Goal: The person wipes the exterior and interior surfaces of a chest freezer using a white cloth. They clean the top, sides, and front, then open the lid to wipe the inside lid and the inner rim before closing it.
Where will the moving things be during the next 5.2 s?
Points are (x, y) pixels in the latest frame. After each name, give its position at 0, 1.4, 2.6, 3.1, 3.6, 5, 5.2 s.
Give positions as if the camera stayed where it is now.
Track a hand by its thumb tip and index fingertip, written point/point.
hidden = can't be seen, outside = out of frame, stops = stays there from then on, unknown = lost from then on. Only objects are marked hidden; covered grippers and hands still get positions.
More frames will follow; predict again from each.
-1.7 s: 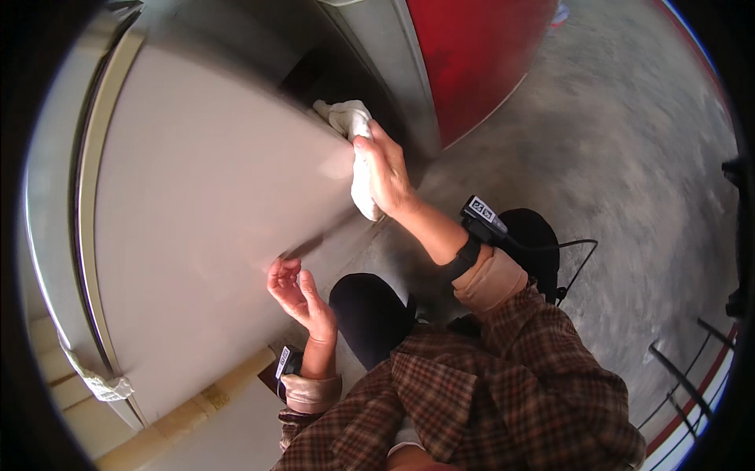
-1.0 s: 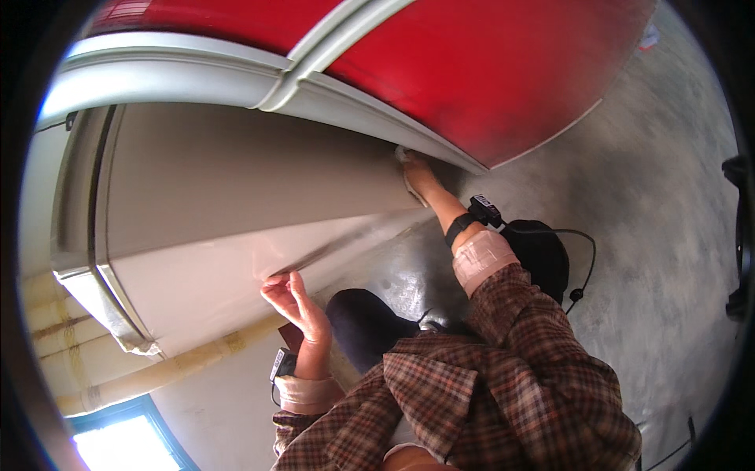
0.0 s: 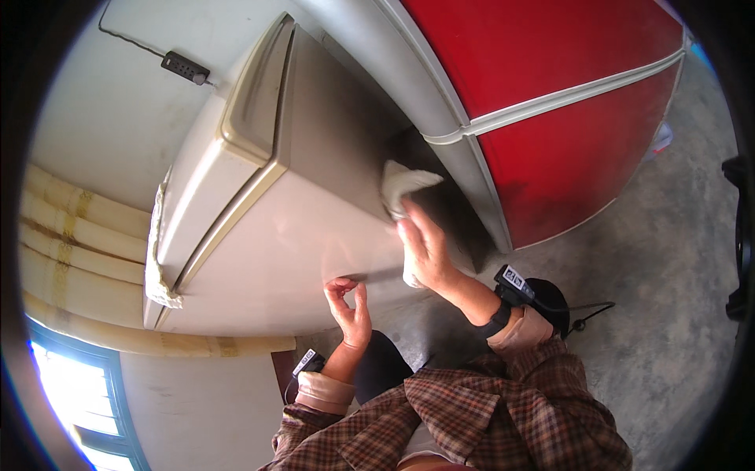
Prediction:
stained off-white wiping cloth: (403, 194) (307, 93) (373, 79) (388, 71) (347, 32) (101, 141) (91, 210)
clean white textured cloth: (157, 261) (157, 261) (157, 261) (157, 261) (157, 261) (157, 261) (165, 219)
left hand: (362, 285)/(349, 284) (369, 282)/(352, 270) (177, 396)/(169, 376) (140, 324)/(132, 305) (171, 266)/(156, 248) (139, 260)/(138, 236) (109, 257)/(135, 238)
right hand: (400, 224)/(398, 199) (306, 106)/(288, 101) (350, 42)/(368, 62) (365, 36)/(384, 47) (337, 9)/(350, 15) (80, 81)/(114, 91) (76, 172)/(95, 181)

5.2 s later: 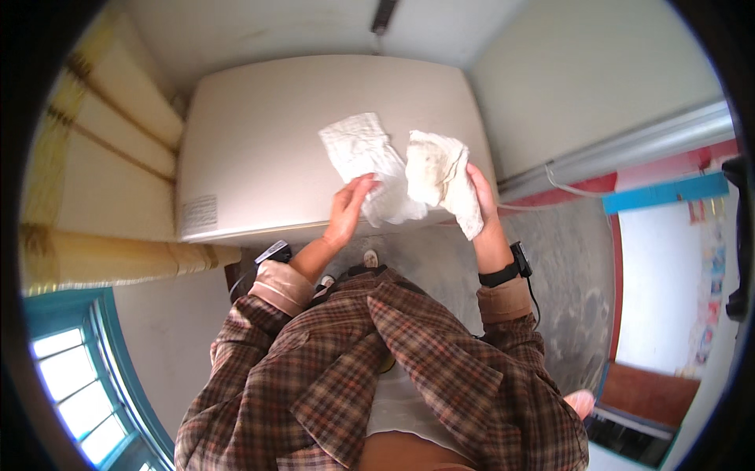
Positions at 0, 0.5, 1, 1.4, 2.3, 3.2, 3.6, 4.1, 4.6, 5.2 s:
stained off-white wiping cloth: (441, 177) (289, 148) (180, 80) (201, 95) (202, 124) hidden hidden (178, 205) (183, 245) (259, 257)
clean white textured cloth: (372, 165) (378, 136) (378, 136) (378, 136) (378, 136) (378, 136) (378, 136) (378, 136) (382, 160) (389, 232)
left hand: (367, 182)/(371, 174) (272, 150)/(285, 151) (189, 75)/(187, 81) (204, 97)/(202, 100) (204, 119)/(205, 134) (194, 159)/(198, 171) (191, 197)/(194, 209) (183, 209)/(184, 221) (173, 243)/(182, 252) (236, 247)/(243, 244)
right hand: (464, 161)/(440, 155) (311, 126)/(306, 121) (331, 119)/(335, 102) (338, 127)/(342, 107) unknown

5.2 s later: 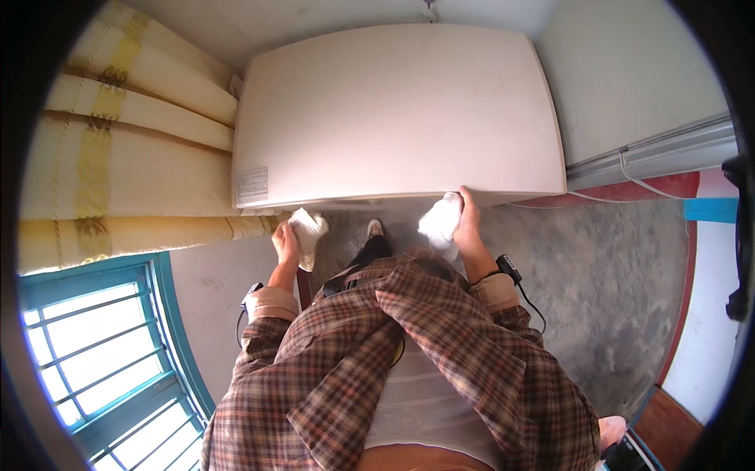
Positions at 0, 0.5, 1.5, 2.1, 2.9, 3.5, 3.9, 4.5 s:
stained off-white wiping cloth: (308, 234) (319, 219) (315, 186) (302, 187) (297, 161) (307, 139) (374, 124) (417, 106)
clean white textured cloth: (440, 223) (440, 217) (506, 22) outside outside (484, 161) (535, 245) (536, 187)
beige chest freezer lid: (395, 112) (395, 116) (392, 6) outside outside outside stops
left hand: (286, 224)/(293, 221) (300, 191)/(314, 199) (303, 179)/(308, 163) (292, 184)/(299, 179) (284, 153)/(294, 150) (293, 113)/(304, 110) (359, 97)/(372, 98) (390, 82)/(400, 81)
right hand: (460, 190)/(454, 192) (464, 196)/(456, 195) outside unknown

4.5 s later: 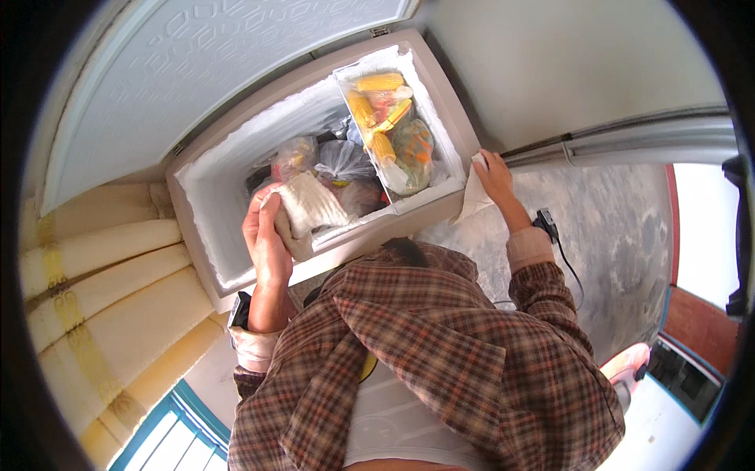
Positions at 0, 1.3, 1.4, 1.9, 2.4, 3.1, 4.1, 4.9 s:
stained off-white wiping cloth: (308, 207) (415, 102) (457, 56) outside hidden outside hidden hidden
beige chest freezer lid: (201, 71) (201, 71) (201, 71) (251, 19) (246, 18) (245, 19) (234, 27) (234, 27)
left hand: (271, 196)/(280, 187) (206, 133)/(161, 111) (162, 105)/(108, 91) unknown
right hand: (475, 165)/(481, 150) (438, 87)/(408, 78) (482, 36)/(456, 27) unknown

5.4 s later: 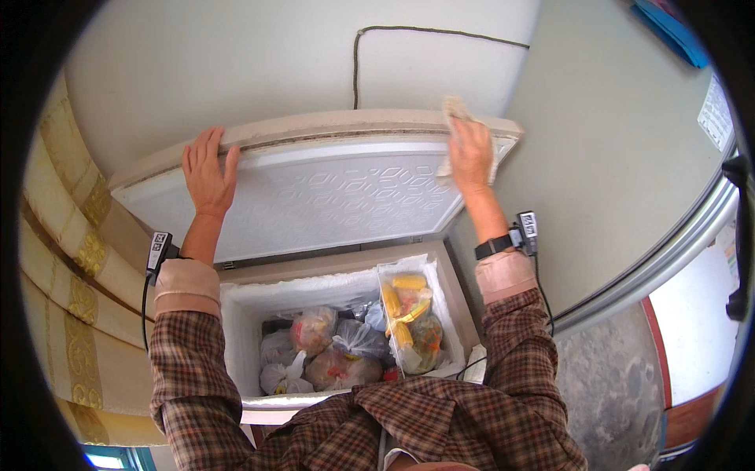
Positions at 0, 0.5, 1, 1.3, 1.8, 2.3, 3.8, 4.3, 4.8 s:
stained off-white wiping cloth: (461, 130) (515, 148) (508, 165) (523, 162) (504, 153) (499, 151) (391, 133) (281, 156) (356, 158)
beige chest freezer lid: (324, 192) (327, 193) (322, 192) (324, 192) (325, 192) (327, 190) (304, 191) (258, 204) (265, 200)
left hand: (234, 148)/(219, 128) (233, 150)/(217, 130) (238, 153)/(220, 132) (238, 152)/(220, 130) (234, 151)/(218, 130) (237, 150)/(218, 129) (244, 149)/(220, 130) (235, 159)/(228, 137) (189, 159)/(179, 135)
right hand: (451, 138)/(453, 117) (525, 132)/(521, 126) (533, 128)/(519, 121) (553, 126)/(546, 122) (507, 159)/(507, 138) (497, 146)/(501, 136) (379, 144)/(380, 137) (280, 157)/(280, 155) (357, 145)/(354, 137)

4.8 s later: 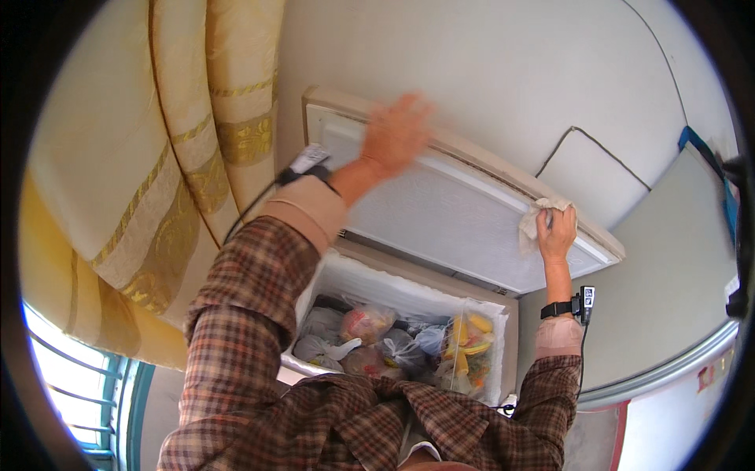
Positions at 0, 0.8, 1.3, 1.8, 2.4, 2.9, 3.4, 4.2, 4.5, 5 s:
stained off-white wiping cloth: (540, 220) (395, 125) (454, 170) (502, 186) (346, 102) (445, 158) (405, 126) (429, 138) (539, 192) (597, 239)
beige chest freezer lid: (448, 206) (432, 199) (433, 194) (431, 195) (427, 190) (431, 194) (426, 194) (440, 199) (450, 207) (480, 220)
left hand: (428, 135)/(429, 108) (327, 90)/(334, 91) (325, 89)/(334, 89) (325, 88)/(335, 88) (321, 81)/(341, 87) (322, 88)/(337, 89) (318, 82)/(325, 75) (316, 117)/(309, 112) (330, 127)/(312, 122) (395, 179)/(368, 155)
right hand: (545, 211)/(548, 206) (376, 134)/(374, 128) (456, 163)/(457, 157) (493, 179)/(495, 171) (329, 121)/(330, 117) (455, 140)/(461, 133) (407, 114)/(409, 106) (436, 120)/(441, 113) (553, 176)/(556, 172) (609, 226)/(613, 225)

